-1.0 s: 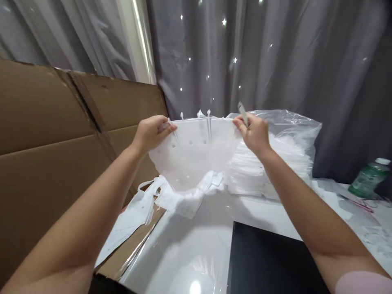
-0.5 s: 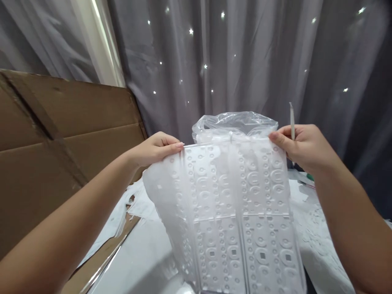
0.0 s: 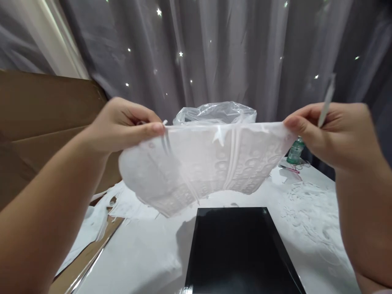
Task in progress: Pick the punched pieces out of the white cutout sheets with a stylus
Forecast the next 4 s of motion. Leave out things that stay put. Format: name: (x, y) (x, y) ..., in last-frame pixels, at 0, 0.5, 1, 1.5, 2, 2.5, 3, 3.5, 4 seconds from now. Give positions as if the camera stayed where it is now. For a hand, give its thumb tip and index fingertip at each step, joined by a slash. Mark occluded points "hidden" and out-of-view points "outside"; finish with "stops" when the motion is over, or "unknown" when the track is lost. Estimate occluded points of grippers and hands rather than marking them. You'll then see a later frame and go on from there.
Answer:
white punched cutout sheet: (205, 173) (218, 211) stops
white pointed stylus: (326, 106) (299, 173) (286, 205) (305, 255) (309, 267) (313, 276) (329, 288) (316, 283) (316, 289)
left hand: (167, 126)/(159, 134) (207, 166)/(202, 168) (244, 248)/(243, 221) (262, 263)/(269, 261) stops
right hand: (282, 118)/(286, 128) (248, 164)/(251, 168) (277, 196)/(265, 200) (280, 251)/(276, 244) (285, 265)/(278, 264) (282, 266)/(278, 267) (292, 253)/(288, 252) (279, 268)/(281, 270) (277, 267)/(280, 272)

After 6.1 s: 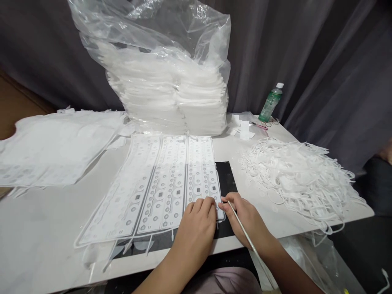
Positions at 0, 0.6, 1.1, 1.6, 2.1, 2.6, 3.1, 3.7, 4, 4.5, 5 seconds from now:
white punched cutout sheet: (167, 175) (167, 175) (167, 175) (167, 175) (167, 175) (167, 175) (167, 175) (167, 175) (174, 182) stops
white pointed stylus: (246, 234) (242, 226) (235, 233) (218, 264) (220, 241) (209, 242) (188, 275) (226, 233) (245, 228) (248, 229) (244, 239)
left hand: (206, 218)/(216, 210) (173, 218)/(177, 217) (186, 236)/(194, 227) (187, 236)/(194, 229) (164, 236)/(172, 232) (160, 240)/(171, 236) (161, 243)/(170, 241) (169, 220)/(179, 199) (183, 223)/(191, 216) (190, 229)/(188, 236) (187, 227)/(190, 230)
right hand: (225, 203)/(223, 202) (211, 217)/(210, 214) (202, 230)/(200, 231) (202, 230)/(199, 241) (187, 230)/(188, 234) (177, 238)/(176, 243) (178, 240)/(175, 254) (209, 209)/(209, 210) (225, 204)/(217, 194) (227, 205)/(220, 200) (222, 212)/(220, 211)

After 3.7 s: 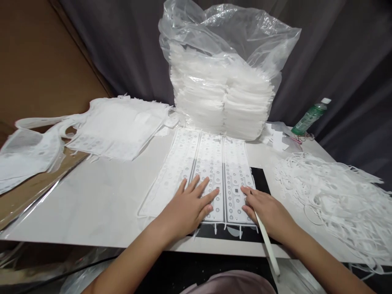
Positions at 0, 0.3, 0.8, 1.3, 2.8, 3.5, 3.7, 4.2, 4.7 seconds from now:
white punched cutout sheet: (205, 169) (214, 172) (217, 177) stops
white pointed stylus: (263, 232) (283, 232) (286, 234) (283, 242) (254, 242) (256, 235) (256, 237) (255, 243) (246, 269)
left hand: (211, 206)/(219, 189) (223, 211)/(228, 207) (231, 218)/(229, 224) (226, 216)/(229, 220) (206, 217)/(213, 204) (208, 219)/(213, 204) stops
right hand: (246, 205)/(244, 206) (261, 204)/(253, 193) (263, 205)/(256, 199) (260, 211)/(255, 210) (217, 233)/(220, 237) (220, 225)/(221, 234) (220, 226)/(221, 235) (220, 226)/(222, 234) (226, 224)/(222, 228)

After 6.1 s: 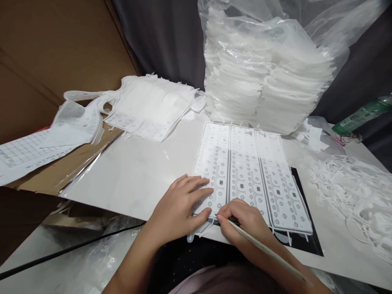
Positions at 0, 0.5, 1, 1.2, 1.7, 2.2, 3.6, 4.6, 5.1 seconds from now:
white pointed stylus: (257, 243) (257, 242) (238, 241) (238, 240) (210, 277) (286, 226) (282, 216) (239, 162) (230, 188)
left hand: (209, 208)/(214, 193) (209, 211)/(214, 195) (186, 214)/(190, 209) (187, 214)/(191, 210) (187, 213)/(190, 214) (187, 212)/(191, 216) (215, 206)/(220, 206) (217, 209)/(220, 180) (209, 193)/(221, 181)
right hand: (223, 216)/(223, 225) (232, 208)/(228, 216) (202, 217)/(200, 225) (201, 217)/(199, 225) (201, 225)/(193, 238) (259, 191)/(259, 191) (249, 191)/(248, 191) (211, 161)/(213, 167) (209, 169)/(210, 178)

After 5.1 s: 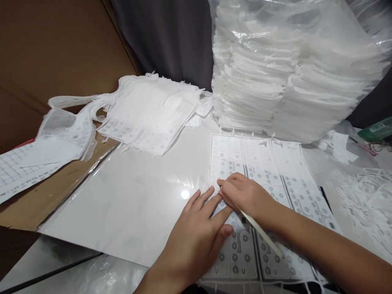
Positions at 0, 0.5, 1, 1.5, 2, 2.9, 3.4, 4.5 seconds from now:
white pointed stylus: (251, 220) (290, 191) (261, 192) (262, 196) (259, 211) (281, 194) (268, 222) (305, 199)
right hand: (224, 193)/(223, 202) (248, 181)/(250, 184) (229, 188)/(227, 189) (227, 189)/(225, 191) (225, 191)/(226, 194) (245, 185)/(247, 191) (244, 191)/(241, 199) (268, 184)/(271, 192)

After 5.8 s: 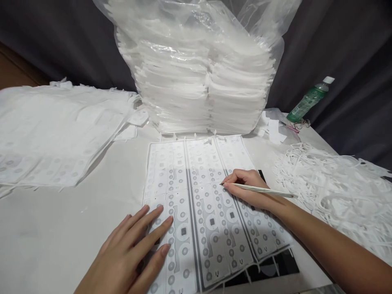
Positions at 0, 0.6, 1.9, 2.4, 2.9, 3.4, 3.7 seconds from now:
white pointed stylus: (259, 189) (252, 210) (256, 187) (256, 195) (249, 227) (276, 188) (270, 183)
left hand: (164, 251)/(173, 219) (166, 253)/(173, 221) (213, 198)/(218, 164) (211, 204)/(218, 172) (211, 205)/(219, 173) (201, 203)/(213, 172) (213, 175)/(211, 181)
right hand: (227, 185)/(229, 188) (225, 189)/(223, 195) (227, 184)/(228, 187) (225, 186)/(227, 192) (226, 190)/(222, 198) (241, 180)/(244, 183) (236, 175)/(240, 179)

